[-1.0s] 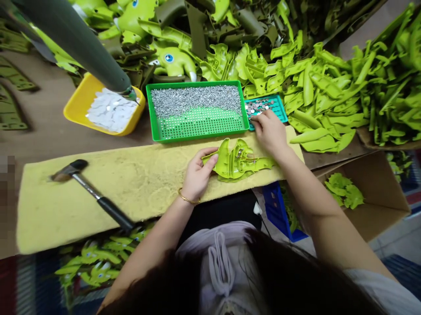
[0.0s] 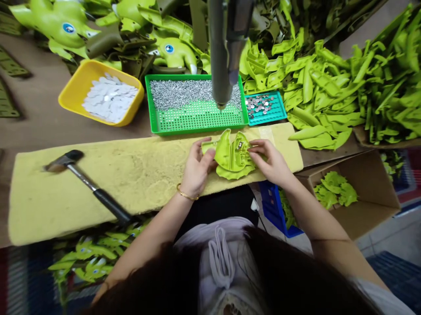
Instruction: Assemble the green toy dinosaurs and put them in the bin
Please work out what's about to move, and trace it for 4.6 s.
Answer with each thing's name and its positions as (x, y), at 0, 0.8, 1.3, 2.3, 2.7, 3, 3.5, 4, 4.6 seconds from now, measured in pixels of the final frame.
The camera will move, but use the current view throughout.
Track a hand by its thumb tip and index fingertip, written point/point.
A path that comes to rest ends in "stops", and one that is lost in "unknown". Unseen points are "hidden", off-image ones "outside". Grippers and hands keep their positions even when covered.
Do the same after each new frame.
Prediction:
green dinosaur shell half, hollow side: (233, 156) (232, 146) (232, 145) (230, 154) (232, 157) (235, 156) (236, 156) (235, 156) (239, 152)
long olive plastic blade with cutouts: hidden hidden hidden hidden (36, 145) (154, 165) (168, 164) (165, 165) (161, 167)
left hand: (220, 154)/(212, 143) (230, 138)/(218, 128) (219, 191)/(222, 175) unknown
right hand: (250, 153)/(249, 144) (236, 169)/(234, 168) (229, 172)/(227, 168) (235, 160)/(236, 156) (238, 161)/(239, 159) (238, 161)/(238, 158) (241, 165)/(244, 162) (240, 164)/(243, 161) (235, 172)/(229, 159)

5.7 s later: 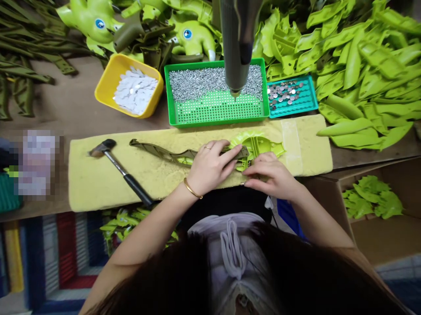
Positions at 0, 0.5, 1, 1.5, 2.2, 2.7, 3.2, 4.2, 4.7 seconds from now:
green dinosaur shell half, hollow side: (255, 147) (248, 154) (247, 147) (246, 151) (255, 139) stops
long olive plastic blade with cutouts: (180, 156) (176, 152) (179, 147) (187, 155) stops
tiny flashing LED module: hidden hidden hidden hidden hidden hidden (244, 156) (244, 157) (261, 166)
left hand: (236, 161)/(241, 146) (235, 159)/(242, 146) (179, 153)/(180, 157) (185, 157)/(180, 169) (250, 151)/(252, 149) (242, 154)/(247, 147) (241, 157)/(244, 155) (243, 160)/(242, 158) (242, 161)/(242, 161)
right hand: (243, 184)/(243, 176) (243, 156)/(240, 147) (246, 153)/(247, 132) (243, 153)/(242, 134) (243, 164)/(252, 144) (246, 158)/(243, 155) (247, 158)/(246, 155) (247, 160)/(246, 158) (247, 160)/(246, 160)

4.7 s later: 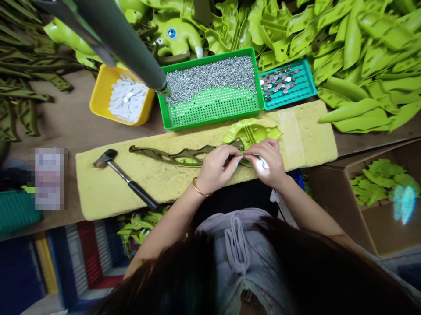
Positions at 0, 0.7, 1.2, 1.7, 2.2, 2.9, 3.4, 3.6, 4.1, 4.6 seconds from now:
tiny flashing LED module: (261, 161) (256, 164) (259, 164) (260, 163) (256, 164) (251, 164) (256, 162) (257, 162) (260, 152) (253, 164)
right hand: (246, 156)/(245, 156) (246, 157)/(244, 155) (247, 157)/(245, 155) (248, 157)/(246, 154) (246, 156)/(246, 156) (246, 157)/(245, 158) (251, 164)/(250, 165) (253, 165)/(249, 163) (262, 154)/(261, 152) (254, 166)/(253, 163)

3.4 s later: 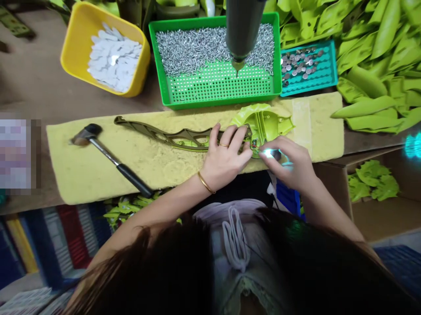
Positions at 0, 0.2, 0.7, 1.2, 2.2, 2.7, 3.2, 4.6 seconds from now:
long olive plastic blade with cutouts: (183, 139) (184, 139) (184, 138) (184, 138) (184, 139) (186, 136) (187, 136) (174, 150)
tiny flashing LED module: (267, 153) (269, 153) (272, 143) (260, 155) (256, 145) (256, 143) (256, 143) hidden
left hand: (249, 153)/(250, 151) (250, 152)/(249, 149) (246, 149)/(248, 149) (245, 150)/(248, 149) (244, 146)/(246, 143) (244, 142)/(244, 143) (243, 146)/(243, 146) unknown
right hand: (261, 155)/(259, 156) (263, 156)/(258, 153) (272, 145)/(271, 142) (261, 157)/(260, 154) (263, 152)/(260, 151) (260, 150)/(264, 119) (261, 153)/(266, 120) (257, 151)/(256, 151)

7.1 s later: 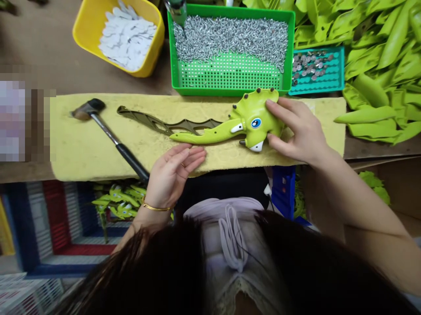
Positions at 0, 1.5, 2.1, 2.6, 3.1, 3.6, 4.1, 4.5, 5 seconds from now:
long olive plastic blade with cutouts: (178, 127) (133, 109) (95, 106) (154, 83) (169, 94) (130, 114) (136, 115) (141, 121) (135, 104)
green dinosaur head half with blue eye: (255, 121) (259, 128) (315, 107) (247, 116) (252, 114) (247, 119) (249, 122) (258, 126) (262, 118)
left hand: (191, 150)/(192, 147) (219, 138)/(224, 126) (209, 128)/(229, 107) (227, 125)/(248, 86) (251, 118)/(253, 71) (253, 120)/(246, 86) (255, 133)/(248, 104) (262, 140)/(256, 111) (268, 138)/(261, 106)
right hand: (268, 137)/(265, 104) (282, 144)/(277, 113) (227, 132)/(220, 117) outside unknown

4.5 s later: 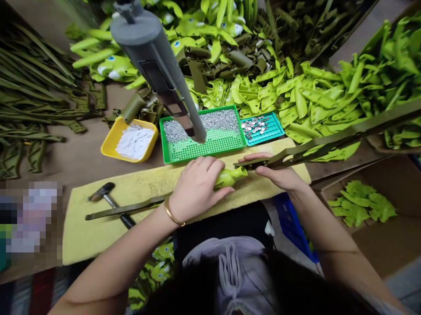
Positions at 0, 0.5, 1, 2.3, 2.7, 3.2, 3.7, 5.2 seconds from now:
long olive plastic blade with cutouts: (141, 206) (138, 198) (140, 196) (101, 203) (107, 205) (115, 208) (145, 194) hidden
green dinosaur head half with blue eye: (227, 178) (228, 172) (231, 177) (222, 175) (226, 153) (228, 156) (229, 173) hidden
long olive plastic blade with cutouts: (322, 143) (315, 132) (317, 119) (290, 122) (280, 82) (288, 86) (323, 125) (280, 129)
short olive handle cover: hidden hidden hidden (232, 60) (262, 141) (249, 145) (261, 161) hidden
left hand: (232, 187)/(223, 168) (236, 185)/(225, 164) (236, 189)/(227, 167) (230, 185)/(229, 167) (234, 162)/(229, 146) (238, 163)/(234, 149) (248, 183)/(237, 165) unknown
right hand: (252, 169)/(243, 159) (246, 161)/(239, 158) (246, 159)/(240, 159) (237, 69)/(236, 65) (257, 149)/(266, 143) (237, 158)/(250, 147) (236, 169)/(242, 165) (283, 139)/(280, 132)

